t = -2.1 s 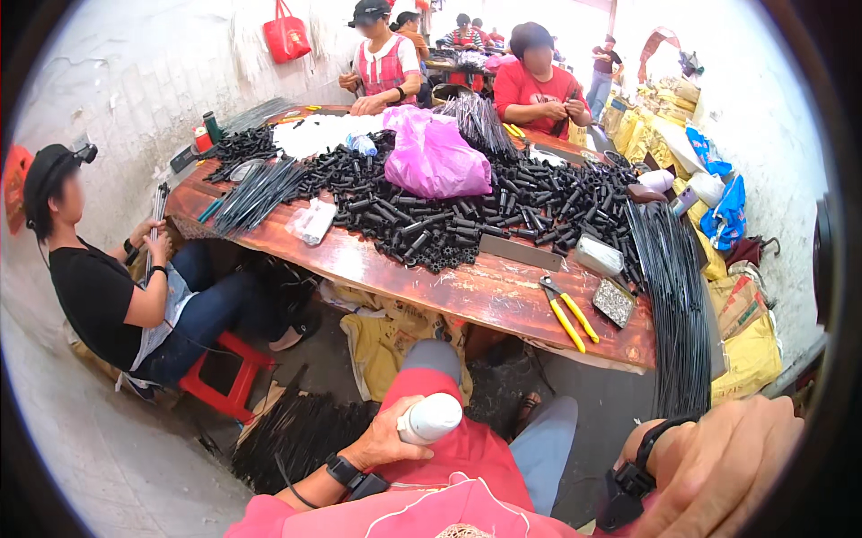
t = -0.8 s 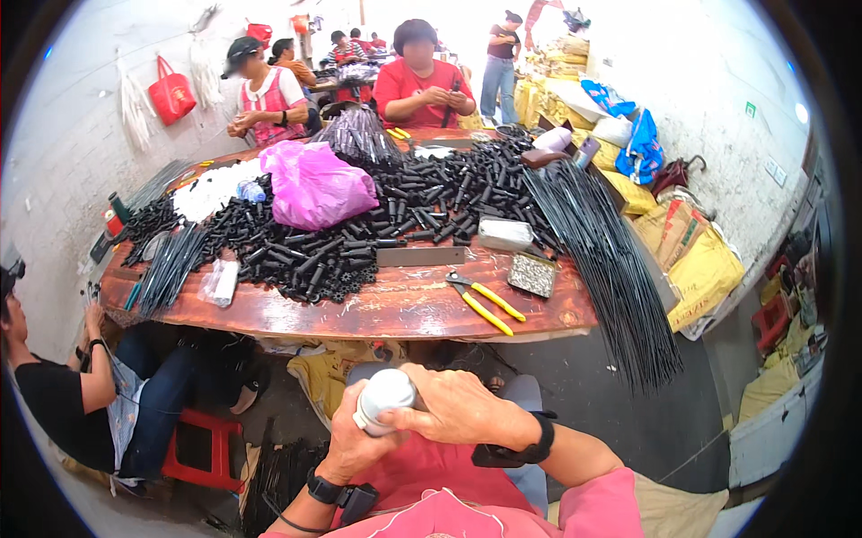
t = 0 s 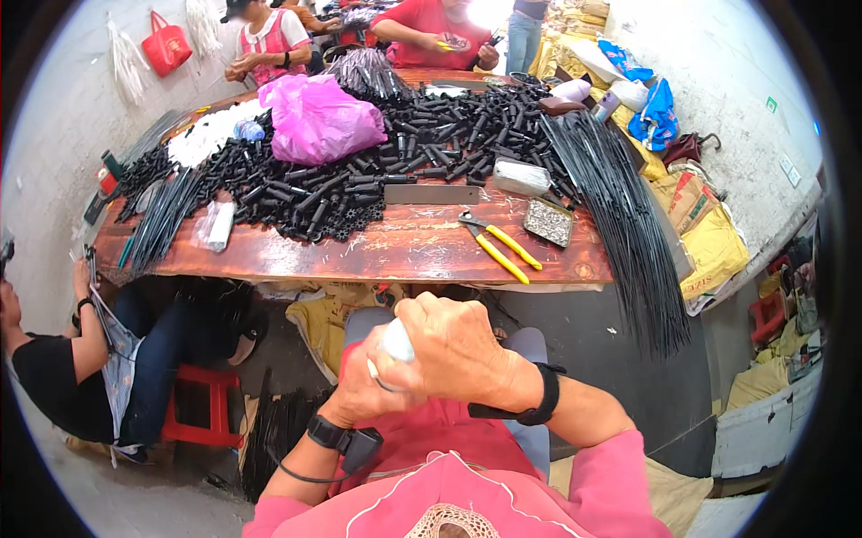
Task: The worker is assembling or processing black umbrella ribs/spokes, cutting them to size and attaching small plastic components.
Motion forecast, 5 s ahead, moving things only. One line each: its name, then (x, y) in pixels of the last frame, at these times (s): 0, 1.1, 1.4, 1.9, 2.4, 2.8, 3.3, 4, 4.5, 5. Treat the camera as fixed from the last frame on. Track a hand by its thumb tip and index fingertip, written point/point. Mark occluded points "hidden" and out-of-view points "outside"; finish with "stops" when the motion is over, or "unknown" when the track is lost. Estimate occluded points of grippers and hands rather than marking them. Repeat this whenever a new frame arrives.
white thermos bottle: (382, 369) (400, 374) (394, 355) (382, 352) (395, 356) (402, 370) (397, 372) (403, 381) (396, 371) (507, 446)
white thermos cup lid: (397, 343) (476, 284) (488, 354) (459, 380) (469, 397) (484, 410) (506, 390) (524, 370) (536, 354) (549, 380)
white and blue thermos stopper: hidden (429, 346) (422, 328) (419, 326) (420, 336) (431, 351) (426, 351) (442, 366) (522, 288) (542, 331)
left hand: (417, 383)/(399, 325) (425, 412)/(426, 333) (424, 380)/(399, 315) (412, 359)/(393, 318) (421, 369)/(404, 324) (427, 391)/(423, 337) (431, 415)/(431, 344) (429, 420)/(429, 349) (429, 430)/(420, 331) (525, 465)/(581, 329)
right hand: (385, 346)/(413, 317) (506, 341)/(468, 263) (468, 328)/(459, 333) (403, 345)/(424, 315) (413, 353)/(438, 329) (421, 370)/(450, 347) (433, 393)/(430, 311) (465, 380)/(411, 335) (565, 291)/(503, 289) (577, 329)/(528, 325)

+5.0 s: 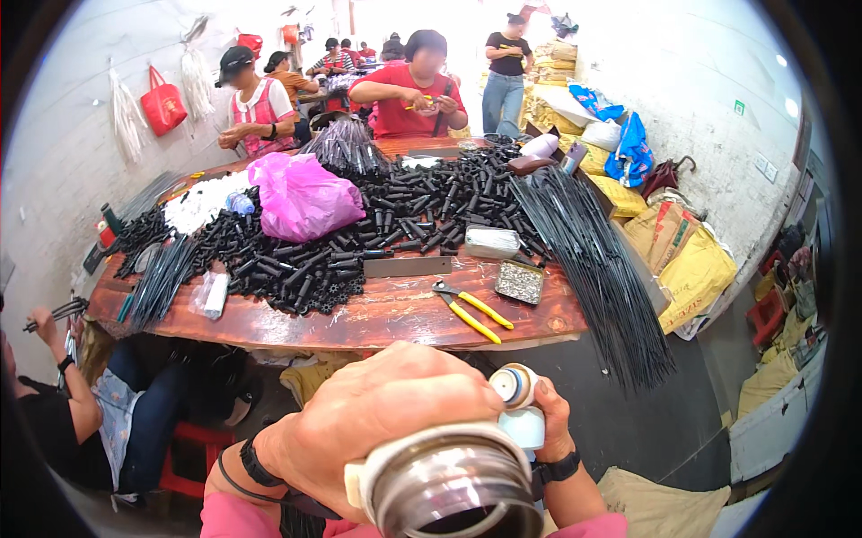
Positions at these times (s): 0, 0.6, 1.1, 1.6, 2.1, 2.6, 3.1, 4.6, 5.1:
white thermos bottle: (438, 477) (485, 509) (495, 457) (468, 399) (448, 396) (440, 396) (414, 399) (379, 416) (382, 418)
white thermos cup lid: (521, 429) hidden hidden hidden hidden hidden hidden (474, 394) (479, 433)
white and blue thermos stopper: (510, 386) (523, 393) hidden hidden hidden hidden hidden (426, 392) (416, 390)
left hand: (462, 496)/(491, 388) (530, 509)/(530, 455) (545, 474)/(583, 448) (558, 467)/(588, 463) (548, 437)/(564, 485) (541, 438)/(547, 490) (547, 428)/(522, 486) (408, 443)/(397, 378) (412, 438)/(398, 382)
right hand: (543, 381)/(498, 382) (545, 395)/(502, 395) (555, 389)/(511, 392) (553, 392)/(508, 394) (548, 391)/(502, 392) (545, 392)/(498, 394) (543, 392)/(497, 395) (445, 428)/(419, 362) (414, 416)/(433, 380)

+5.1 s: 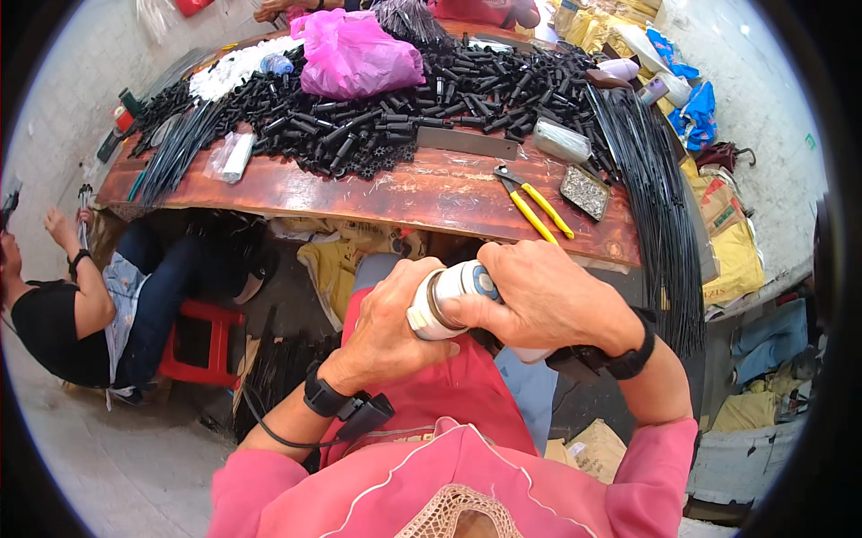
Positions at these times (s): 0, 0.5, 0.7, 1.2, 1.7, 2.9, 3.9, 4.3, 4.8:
white thermos bottle: (420, 312) (421, 317) (418, 318) (417, 311) (430, 324) (418, 314) (484, 311) (472, 329) hidden
white thermos cup lid: (532, 352) (529, 355) (504, 324) (531, 318) (455, 307) (434, 307) (500, 315) (489, 312) hidden
white and blue thermos stopper: (470, 284) (471, 299) (466, 306) (461, 287) hidden hidden hidden hidden hidden
left hand: (449, 342)/(449, 270) (438, 347)/(443, 278) (437, 350)/(442, 280) (433, 334)/(427, 275) (465, 355)/(461, 289) (450, 358)/(450, 288) (392, 244)/(385, 205) (412, 206)/(413, 187) (406, 228)/(410, 205)
right hand: (464, 316)/(489, 275) (485, 324)/(486, 284) (470, 341)/(454, 276) (484, 292)/(487, 240) (445, 274)/(458, 260) (437, 303)/(462, 285) (489, 322)/(499, 302) (479, 318)/(491, 305) (446, 267)/(452, 257)

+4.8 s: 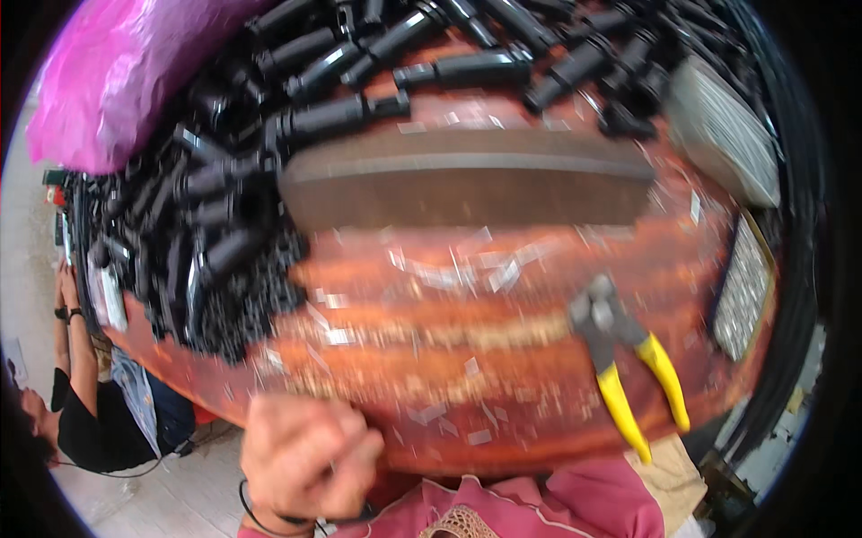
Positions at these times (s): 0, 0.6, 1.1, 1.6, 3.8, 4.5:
left hand: (358, 432)/(345, 425) (380, 452)/(364, 441) (365, 463)/(360, 455) (371, 459)/(362, 452) (391, 454)/(394, 448) (540, 464)/(549, 441)
right hand: (472, 260)/(480, 239) (346, 220)/(349, 198) (333, 247)/(334, 225) (355, 273)/(355, 250) (797, 257)/(784, 265) unknown

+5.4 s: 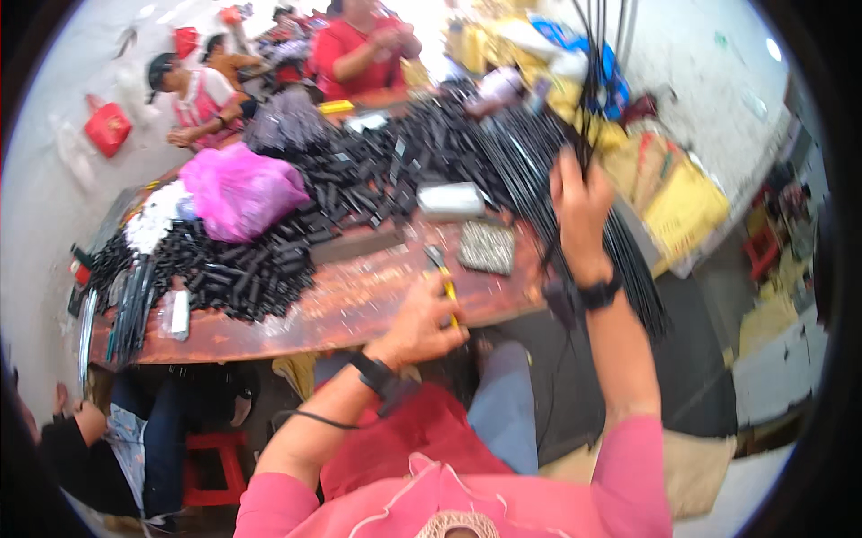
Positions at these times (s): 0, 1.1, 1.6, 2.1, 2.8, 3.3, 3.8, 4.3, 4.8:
yellow-handled cutting pliers: (446, 284) (427, 296) stops
bundle of black umbrella ribs: (586, 141) (326, 261) (320, 240) (312, 256) (334, 268) (337, 267) (342, 260) (343, 267) (318, 282)
left hand: (460, 336)/(459, 319) (317, 234)/(336, 197) (323, 248)/(346, 188) (324, 278)/(356, 210) (343, 275)/(374, 216) (351, 276)/(382, 222) (360, 278)/(391, 227) (359, 301)/(396, 236) (326, 281)/(375, 248)
right hand: (564, 153)/(557, 173) (408, 395)/(403, 366) (382, 351)/(373, 335) (381, 339)/(381, 346) (382, 343)/(390, 342) (407, 315)/(414, 325) (394, 331)/(395, 333) (385, 350)/(385, 340) (359, 413)/(355, 413)

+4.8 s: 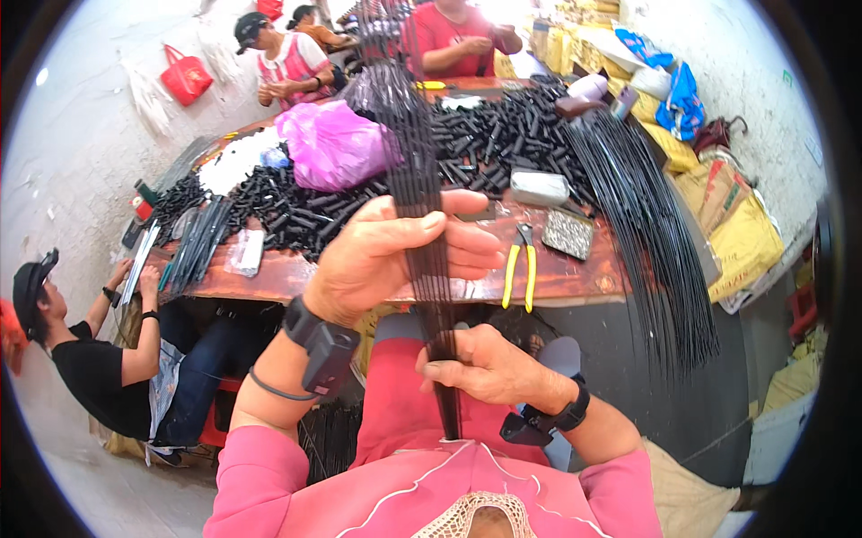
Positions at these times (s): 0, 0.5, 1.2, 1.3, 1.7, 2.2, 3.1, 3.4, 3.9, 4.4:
bundle of black umbrella ribs: (420, 222) (431, 173) (400, 256) (394, 254) (417, 281) (434, 262) (439, 252) (443, 254) (447, 255) (446, 247)
left hand: (440, 213)/(478, 199) (436, 123)/(463, 118) (429, 318)/(437, 295) (401, 313)/(404, 290) (415, 257)/(416, 215) (438, 198)/(454, 183) (456, 212)/(473, 206) (460, 218)/(477, 204) (467, 223)/(482, 218) (454, 210)/(466, 212)
right hand: (429, 358)/(423, 361) (432, 246)/(437, 255) (450, 345)/(446, 341) (452, 340)/(447, 333) (451, 350)/(446, 346) (448, 350)/(446, 346) (481, 221)/(458, 173) (470, 229)/(442, 176) (472, 254)/(428, 189) (558, 188)/(557, 186)

